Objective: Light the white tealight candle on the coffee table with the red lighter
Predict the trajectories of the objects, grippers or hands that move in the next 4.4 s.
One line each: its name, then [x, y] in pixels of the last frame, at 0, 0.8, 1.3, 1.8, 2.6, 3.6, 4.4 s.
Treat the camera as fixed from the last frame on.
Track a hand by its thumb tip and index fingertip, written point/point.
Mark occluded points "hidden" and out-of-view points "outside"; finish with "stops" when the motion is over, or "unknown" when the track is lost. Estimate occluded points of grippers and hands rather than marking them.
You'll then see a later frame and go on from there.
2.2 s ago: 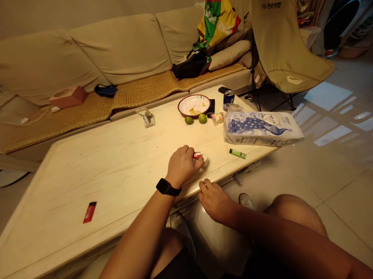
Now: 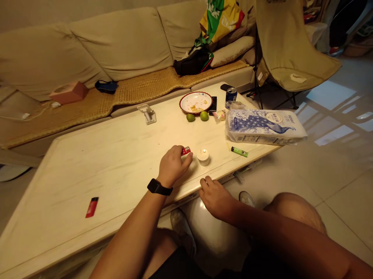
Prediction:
red lighter: [185, 151] [186, 151] [188, 152] [197, 151] [197, 151] [181, 151] [193, 151]
left hand: [190, 154]/[186, 152] [192, 153]/[187, 154] [193, 153]/[188, 155] [199, 153]/[194, 155] [199, 153]/[194, 155] [186, 152]/[180, 156] [197, 153]/[191, 155]

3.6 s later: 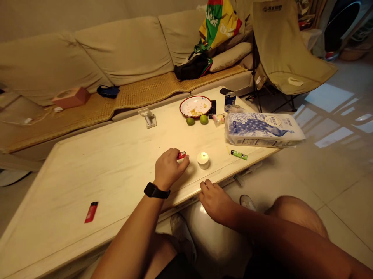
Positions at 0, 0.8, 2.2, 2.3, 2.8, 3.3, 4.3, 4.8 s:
red lighter: [181, 155] [193, 155] [189, 154] [185, 154] [179, 156] [179, 156] [198, 155] [199, 155]
left hand: [186, 156]/[180, 159] [197, 156]/[192, 158] [194, 154]/[188, 157] [191, 155]/[184, 158] [185, 156]/[178, 161] [185, 156]/[179, 160] [200, 156]/[195, 159] [200, 157]/[196, 159]

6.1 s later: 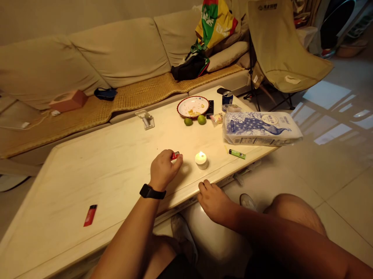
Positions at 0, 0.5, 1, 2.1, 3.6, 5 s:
red lighter: [175, 156] [174, 156] [174, 156] [197, 155] [167, 158] [196, 156]
left hand: [180, 155]/[174, 161] [180, 155]/[174, 161] [180, 156]/[174, 161] [198, 157]/[194, 160] [172, 157]/[167, 163] [198, 157]/[194, 159]

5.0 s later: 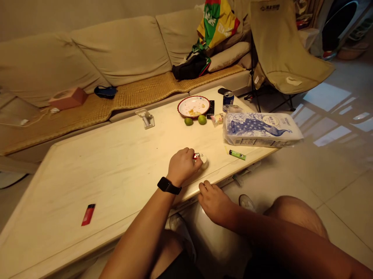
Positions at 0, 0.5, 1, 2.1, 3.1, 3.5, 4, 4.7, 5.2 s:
red lighter: [196, 156] [197, 156] [175, 157] [166, 159] [195, 157] [197, 156] [186, 154] [171, 157] [172, 157]
left hand: [198, 157]/[194, 159] [199, 158]/[194, 160] [181, 156]/[175, 162] [172, 159]/[165, 165] [197, 158]/[193, 160] [198, 158]/[194, 160] [191, 155]/[184, 158] [177, 157]/[170, 162] [178, 157]/[171, 162]

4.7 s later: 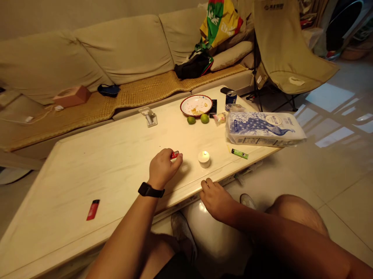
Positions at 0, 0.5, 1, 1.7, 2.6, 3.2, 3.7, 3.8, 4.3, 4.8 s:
red lighter: [174, 155] [175, 155] [175, 156] [192, 155] [198, 153] [176, 154] [177, 154] [177, 154] [180, 155] [199, 155]
left hand: [180, 154]/[173, 159] [181, 155]/[174, 159] [181, 155]/[174, 160] [196, 156]/[191, 158] [200, 155]/[195, 157] [182, 154]/[175, 160] [182, 154]/[176, 159] [183, 154]/[176, 159] [186, 154]/[179, 159] [201, 156]/[197, 158]

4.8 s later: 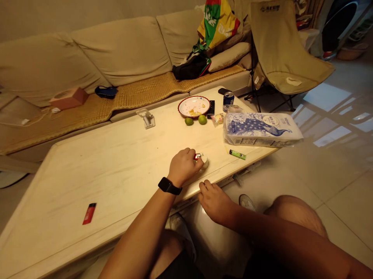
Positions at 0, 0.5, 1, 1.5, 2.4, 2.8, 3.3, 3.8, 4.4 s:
red lighter: [197, 157] [197, 156] [186, 155] [178, 157] [179, 157] [188, 156] [197, 156] [194, 156] [179, 157]
left hand: [199, 158]/[195, 160] [199, 158]/[195, 159] [192, 155]/[185, 158] [183, 157]/[177, 161] [184, 157]/[178, 161] [192, 157]/[186, 160] [199, 158]/[194, 160] [197, 157]/[191, 160] [185, 158]/[177, 160]

